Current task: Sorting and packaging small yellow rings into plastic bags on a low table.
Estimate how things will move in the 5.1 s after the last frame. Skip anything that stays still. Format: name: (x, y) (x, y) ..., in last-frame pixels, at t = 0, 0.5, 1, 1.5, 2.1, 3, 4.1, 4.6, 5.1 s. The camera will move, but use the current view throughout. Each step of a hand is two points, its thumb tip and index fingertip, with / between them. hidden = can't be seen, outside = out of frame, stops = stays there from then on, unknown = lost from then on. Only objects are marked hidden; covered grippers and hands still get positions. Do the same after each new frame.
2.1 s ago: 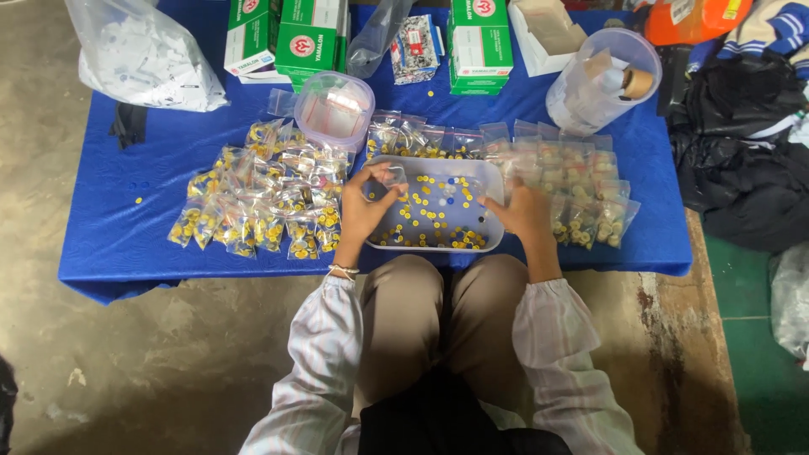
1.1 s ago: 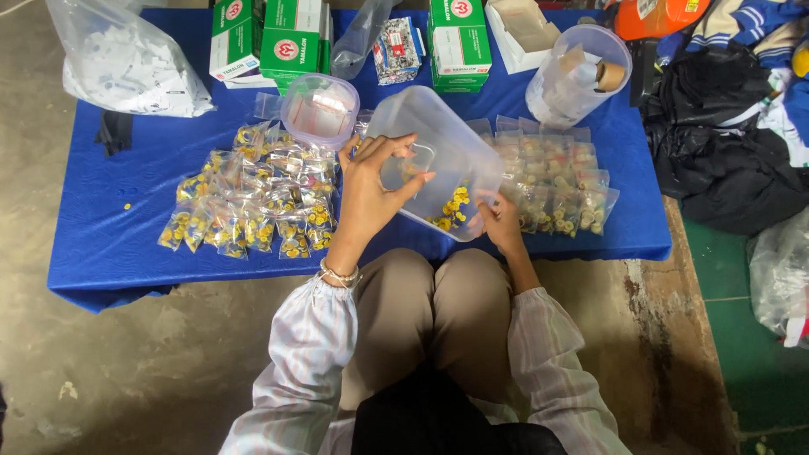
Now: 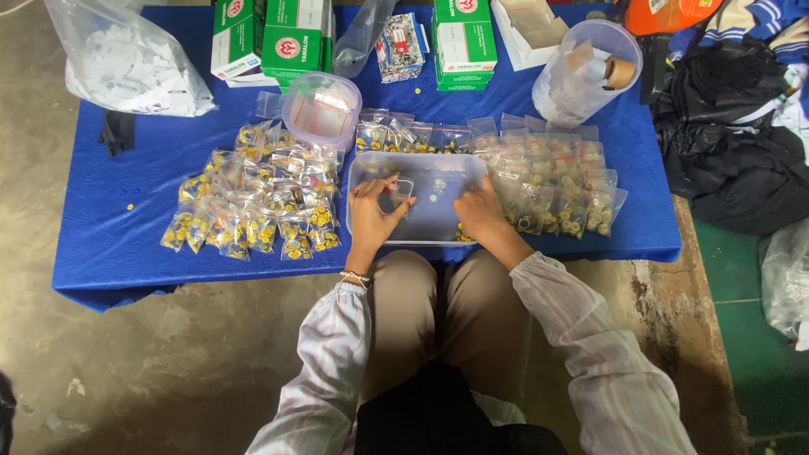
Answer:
right hand: (469, 224)/(464, 214) (461, 219)/(457, 220) (443, 206)/(444, 195) (417, 191)/(412, 180) (415, 190)/(411, 181) (437, 196)/(436, 189) (464, 224)/(459, 225) (465, 225)/(461, 226) (462, 227)/(457, 218)

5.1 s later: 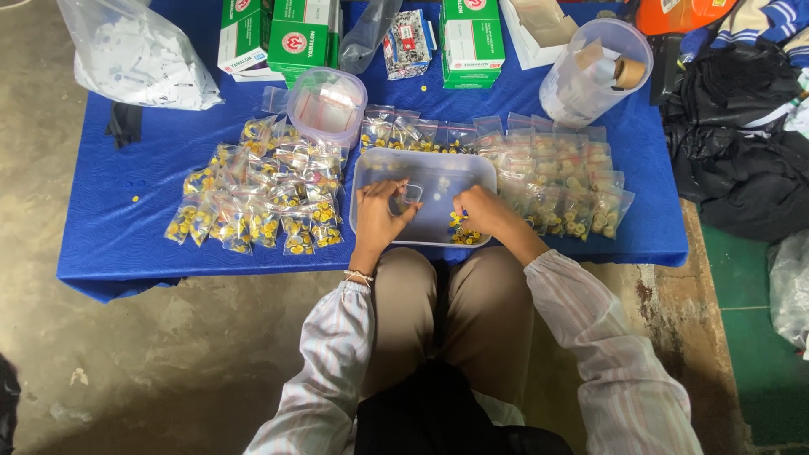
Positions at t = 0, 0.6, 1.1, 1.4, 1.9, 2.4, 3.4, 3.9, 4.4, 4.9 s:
pinch of small yellow rings: (456, 217) (416, 176) (411, 178) (416, 180) hidden hidden hidden hidden hidden hidden
right hand: (465, 226)/(461, 217) (414, 183)/(409, 171) (411, 181)/(406, 170) (418, 182)/(410, 172) (413, 181)/(406, 174) (417, 176)/(407, 169) (463, 234)/(460, 220) (469, 233)/(466, 233) (441, 194)/(439, 185) (408, 178)/(406, 169)

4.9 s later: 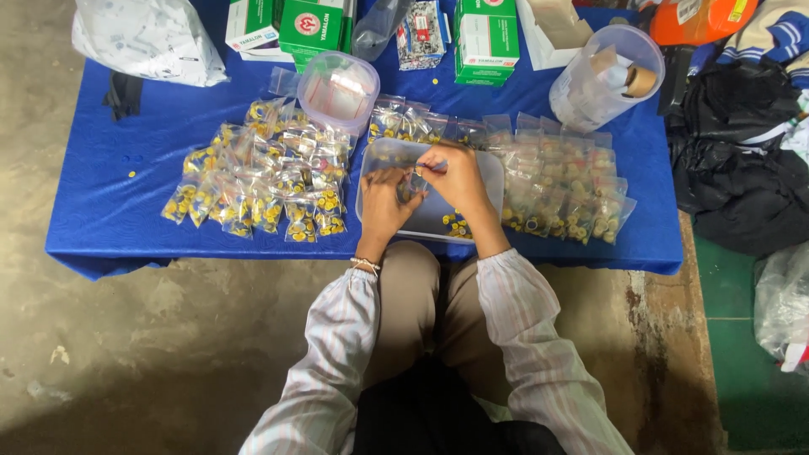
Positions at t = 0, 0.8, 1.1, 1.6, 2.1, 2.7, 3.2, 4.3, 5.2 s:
small clear zip bag: (412, 186) (413, 186) (412, 185) (411, 186) (411, 187) (424, 189) (404, 179) (321, 150) hidden
left hand: (423, 196)/(408, 179) (422, 197)/(407, 179) (420, 195)/(408, 176) (419, 196)/(407, 174) (422, 196)/(409, 180) (420, 186)/(420, 187) (400, 177)/(405, 176) (350, 153)/(323, 128) (334, 97)/(325, 98)
right hand: (420, 170)/(419, 160) (425, 170)/(423, 161) (425, 176)/(424, 167) (426, 176)/(422, 168) (426, 180)/(424, 177) (440, 168)/(428, 166) (433, 157)/(420, 152) (439, 152)/(426, 147) (456, 143)/(443, 134)

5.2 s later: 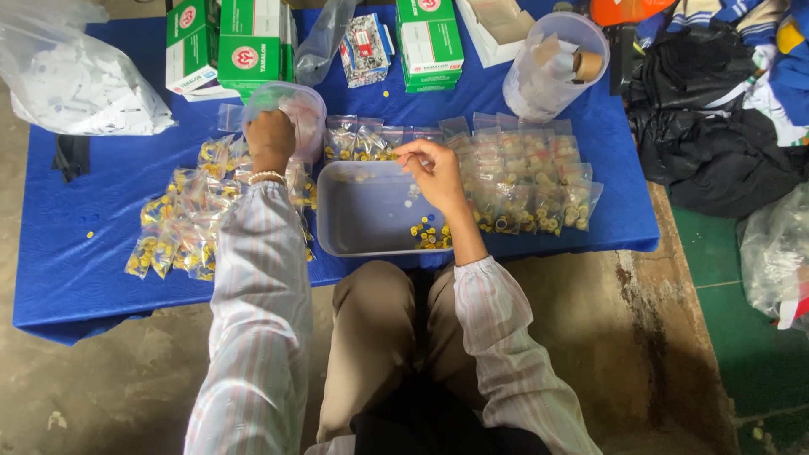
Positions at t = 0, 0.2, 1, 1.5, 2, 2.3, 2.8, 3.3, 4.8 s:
small clear zip bag: hidden (289, 119) (397, 173) (390, 172) (409, 162) (398, 175) (404, 178) (384, 165) (383, 183)
left hand: (291, 124)/(282, 126) (285, 112)/(285, 114) (381, 173)/(385, 170) (390, 178)/(378, 163) (398, 177)/(403, 184) (390, 177)/(398, 188) (405, 182)/(402, 196) (366, 174)/(375, 180) (397, 185)/(374, 156)
right hand: (410, 158)/(395, 152) (408, 159)/(395, 152) (405, 155)/(409, 141) (403, 174)/(398, 171) (398, 188)/(402, 179) (403, 175)/(404, 169) (412, 178)/(406, 183) (407, 180)/(403, 175) (412, 209)/(414, 205)

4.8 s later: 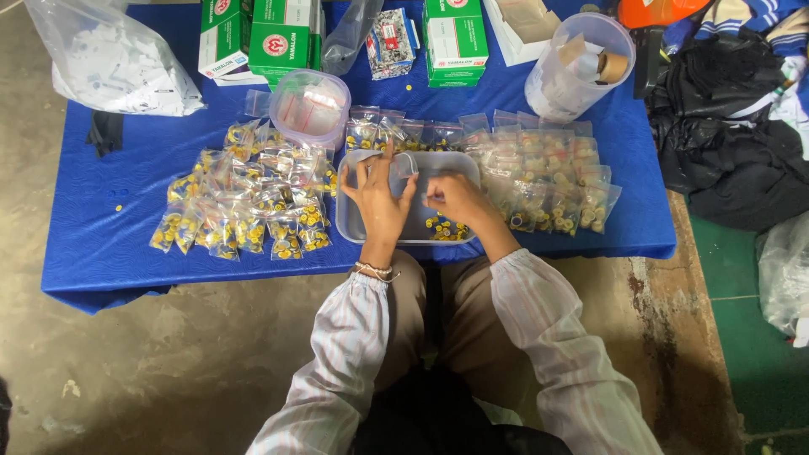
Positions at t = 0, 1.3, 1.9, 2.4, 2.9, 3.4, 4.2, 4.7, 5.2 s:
small clear zip bag: (399, 172) (416, 185) (418, 188) (417, 189) (417, 187) (409, 181) stops
left hand: (413, 175)/(392, 145) (423, 197)/(417, 171) (427, 200)/(424, 171) (430, 202)/(422, 168) (429, 202)/(418, 157) (419, 196)/(406, 159) (420, 197)/(406, 161) stops
right hand: (426, 201)/(427, 197) (445, 181)/(443, 167) (436, 186)/(431, 168) (428, 177)/(425, 168) (432, 177)/(425, 168) (443, 222)/(446, 212) (457, 214)/(451, 213) (454, 214)/(451, 219) (454, 218)/(452, 222)

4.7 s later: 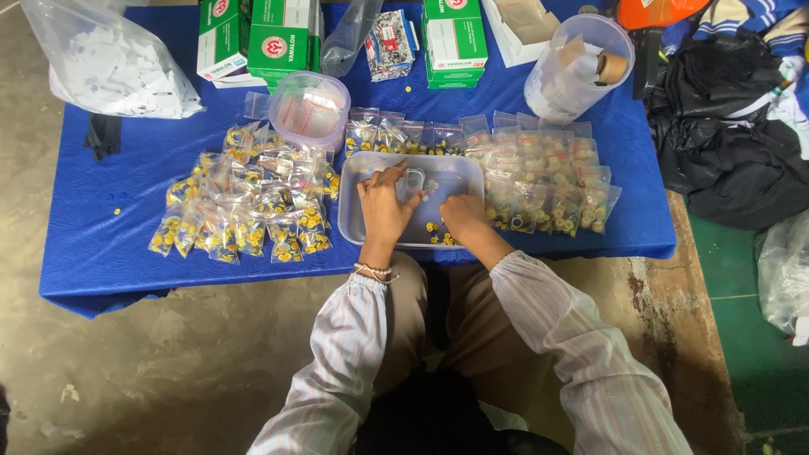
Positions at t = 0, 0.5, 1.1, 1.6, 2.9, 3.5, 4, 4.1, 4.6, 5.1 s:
pinch of small yellow rings: hidden hidden (440, 177) (422, 181) hidden hidden hidden hidden hidden hidden
left hand: (422, 199)/(407, 166) (421, 200)/(406, 168) (425, 203)/(419, 178) (425, 200)/(418, 183) (421, 195)/(409, 173) (421, 196)/(410, 177) (420, 196)/(410, 173) (419, 198)/(410, 173) (426, 197)/(417, 173) (425, 195)/(411, 153)
right hand: (454, 216)/(451, 220) (454, 219)/(452, 224) (438, 182)/(439, 171) (422, 184)/(421, 178) (448, 227)/(447, 221) (452, 220)/(447, 224) (454, 219)/(449, 221) (451, 227)/(449, 226) (431, 176)/(430, 168) (428, 168)/(425, 163)

